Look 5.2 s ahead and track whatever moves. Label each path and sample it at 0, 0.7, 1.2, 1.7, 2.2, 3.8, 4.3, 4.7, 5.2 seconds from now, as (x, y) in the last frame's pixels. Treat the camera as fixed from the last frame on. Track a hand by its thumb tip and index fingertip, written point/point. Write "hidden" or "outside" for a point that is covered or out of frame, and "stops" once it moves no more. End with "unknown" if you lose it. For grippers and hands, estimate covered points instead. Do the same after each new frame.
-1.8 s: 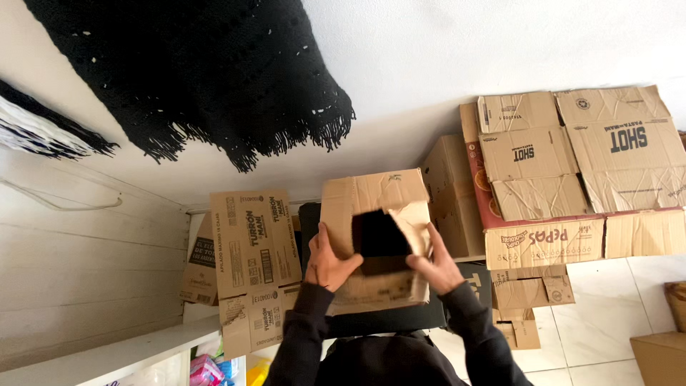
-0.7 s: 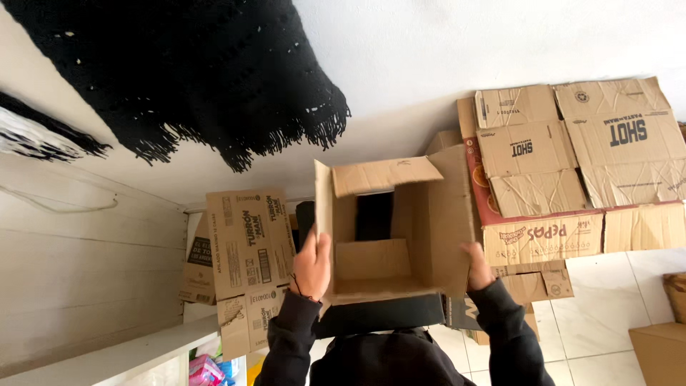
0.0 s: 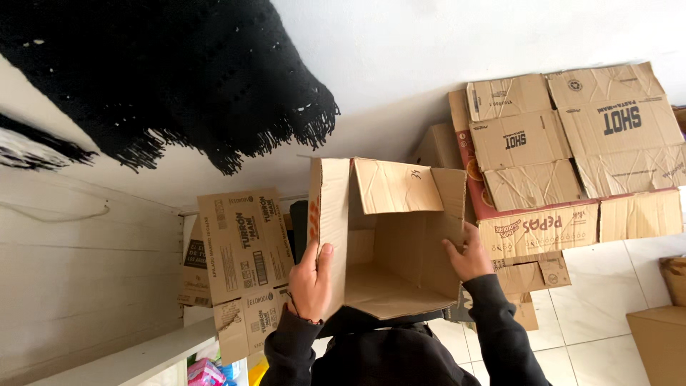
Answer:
Trio Pepas cardboard box: (388, 236) (374, 226) (361, 214) (350, 209) (365, 237) (372, 246) (390, 245) (462, 266) (582, 216)
left hand: (327, 249)/(329, 245) (367, 222)/(363, 208) (330, 240)/(315, 232) (332, 305)/(320, 264) (354, 279)/(319, 257) (320, 310)/(322, 304) (349, 323)/(367, 300) unknown
right hand: (446, 242)/(461, 225) (356, 315)/(370, 245) (397, 260)/(408, 265) (422, 227)/(420, 221) (420, 229)/(425, 227) (491, 289)/(451, 279) (467, 270)/(476, 244) (583, 280)/(585, 250) outside/(675, 284)

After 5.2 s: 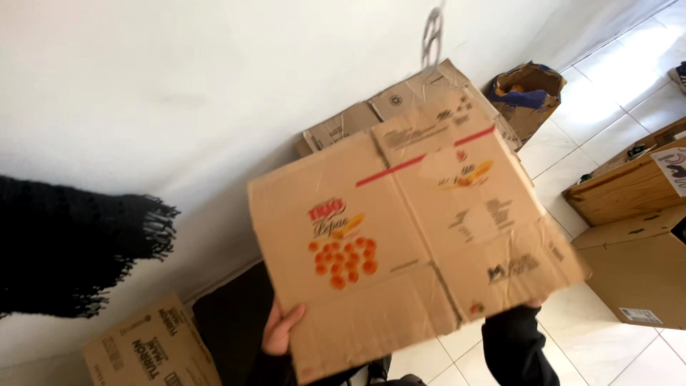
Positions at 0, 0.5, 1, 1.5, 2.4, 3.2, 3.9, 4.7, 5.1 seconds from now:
Trio Pepas cardboard box: (413, 225) (422, 146) (413, 154) stops
plain creased brown cardboard box: (450, 260) (450, 260) (450, 260) (450, 260) (450, 260) (474, 267) (605, 326) (400, 327) (291, 340)
left hand: (300, 304)/(294, 280) (377, 232)/(362, 225) (375, 286)/(373, 280) (439, 323)/(439, 292) (432, 278)/(421, 259) (448, 264)/(440, 250) (548, 296)/(539, 285) outside/(304, 340) outside/(234, 366)
right hand: (538, 248)/(520, 246) (439, 207)/(454, 208) (438, 242)/(445, 237) (441, 319)/(431, 300) (441, 301)/(449, 299) (470, 284)/(461, 296) (593, 376)/(598, 384) (460, 362)/(471, 348) (316, 373)/(351, 311)

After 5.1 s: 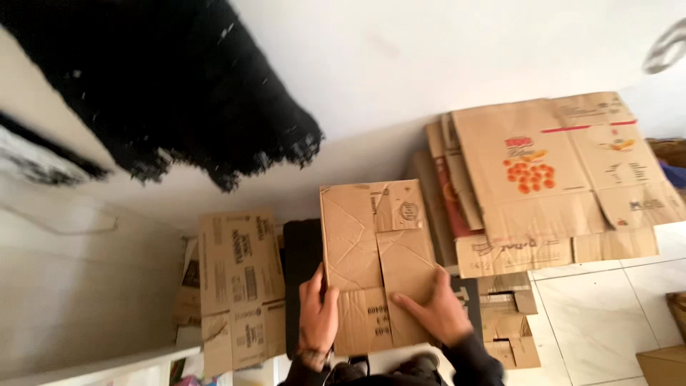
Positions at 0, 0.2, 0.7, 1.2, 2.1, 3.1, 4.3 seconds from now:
plain creased brown cardboard box: (381, 266) (362, 273) (358, 275) (357, 279) (353, 257) (356, 255) (412, 234)
left hand: (332, 290)/(323, 265) (326, 290)/(318, 273) (363, 293)/(323, 271) (348, 296)/(313, 268) (273, 258)/(297, 262) (360, 270)/(306, 238) (384, 311)/(384, 286)
right hand: (395, 301)/(439, 270) (359, 305)/(409, 266) (360, 304)/(394, 270) (381, 293)/(394, 269) (430, 251)/(408, 257) (357, 285)/(393, 242) (410, 273)/(411, 260)

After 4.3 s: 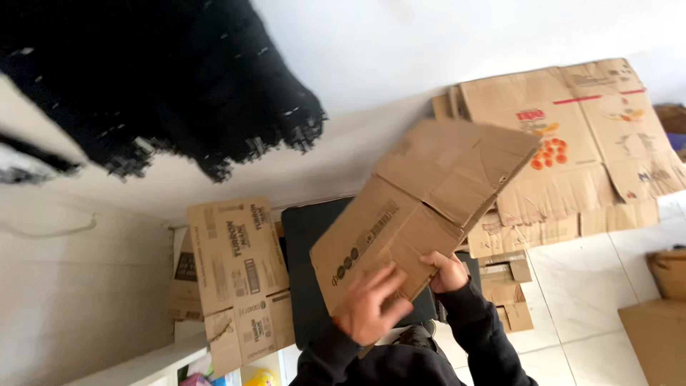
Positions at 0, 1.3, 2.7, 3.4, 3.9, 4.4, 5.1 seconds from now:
plain creased brown cardboard box: (418, 214) (568, 136) (553, 134) stops
black and tan Tatin box: (469, 270) (469, 270) (469, 270) (458, 286) (506, 318) (642, 335) (568, 241)
left hand: (403, 301)/(400, 274) (494, 201)/(470, 197) (490, 302)/(480, 292) (457, 270)/(451, 244) (497, 287)/(487, 268) (595, 254)/(563, 255) (487, 230)/(477, 223)
right hand: (422, 256)/(421, 242) (561, 193)/(571, 193) (512, 335)/(501, 329) (471, 300)/(458, 313) (521, 341)/(510, 349) outside (678, 306)/(646, 270)

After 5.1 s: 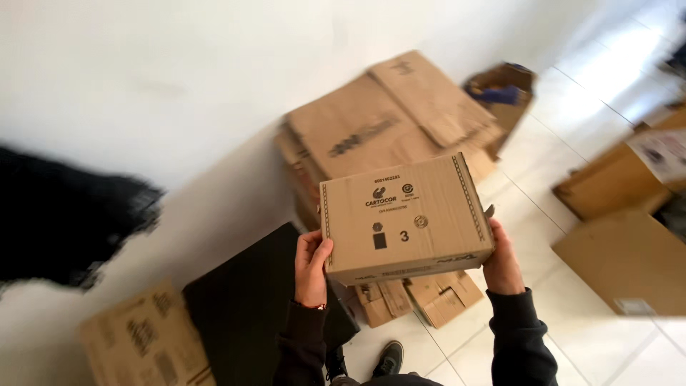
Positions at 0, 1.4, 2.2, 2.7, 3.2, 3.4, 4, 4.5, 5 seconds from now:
black and tan Tatin box: (405, 220) (250, 307) (242, 325) (246, 301) (237, 294) (239, 292) (259, 298) (258, 309) (241, 314)
left hand: (328, 240)/(324, 235) (255, 312)/(208, 314) (162, 327)/(205, 328) (146, 317)/(196, 300) (221, 303)/(203, 295) (229, 287)/(201, 290) (233, 306)/(208, 289) (237, 310)/(214, 293) (250, 313)/(192, 291)
right hand: (509, 240)/(485, 218) (265, 310)/(274, 275) (269, 265)/(273, 289) (286, 254)/(280, 260) (243, 307)/(260, 256) (239, 316)/(267, 258) (250, 307)/(287, 263) (268, 308)/(284, 266) (285, 302)/(286, 271)

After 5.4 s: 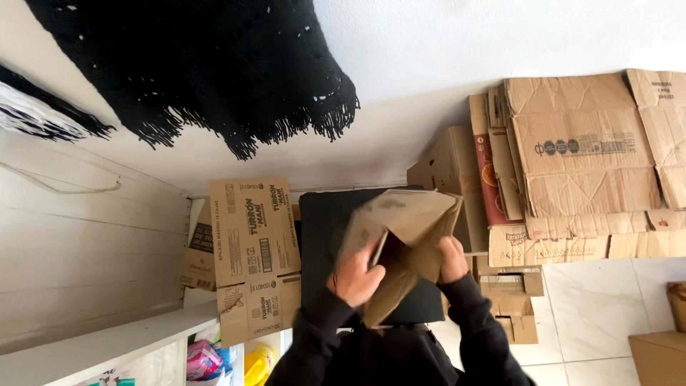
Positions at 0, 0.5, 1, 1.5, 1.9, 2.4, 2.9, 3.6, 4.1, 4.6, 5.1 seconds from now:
black and tan Tatin box: (399, 247) (398, 215) (419, 238) (426, 215) (465, 199) (588, 162) (622, 126) (652, 141) (652, 141) hidden hidden
left hand: (384, 271)/(376, 242) (418, 285)/(415, 250) (351, 247)/(352, 236) (362, 245)/(358, 235) (401, 250)/(401, 236) (479, 240)/(453, 217) (507, 237)/(497, 228) (547, 293)/(547, 262) (525, 337)/(519, 306) (470, 298)/(465, 283) (458, 267)/(454, 243)
right hand: (438, 241)/(440, 233) (424, 257)/(422, 243) (483, 266)/(469, 269) (526, 306)/(472, 245) (481, 262)/(480, 243) (555, 239)/(556, 233) (600, 176)/(609, 187) (552, 265)/(515, 241) (552, 348)/(527, 327) (491, 328)/(481, 325) (472, 295)/(462, 309)

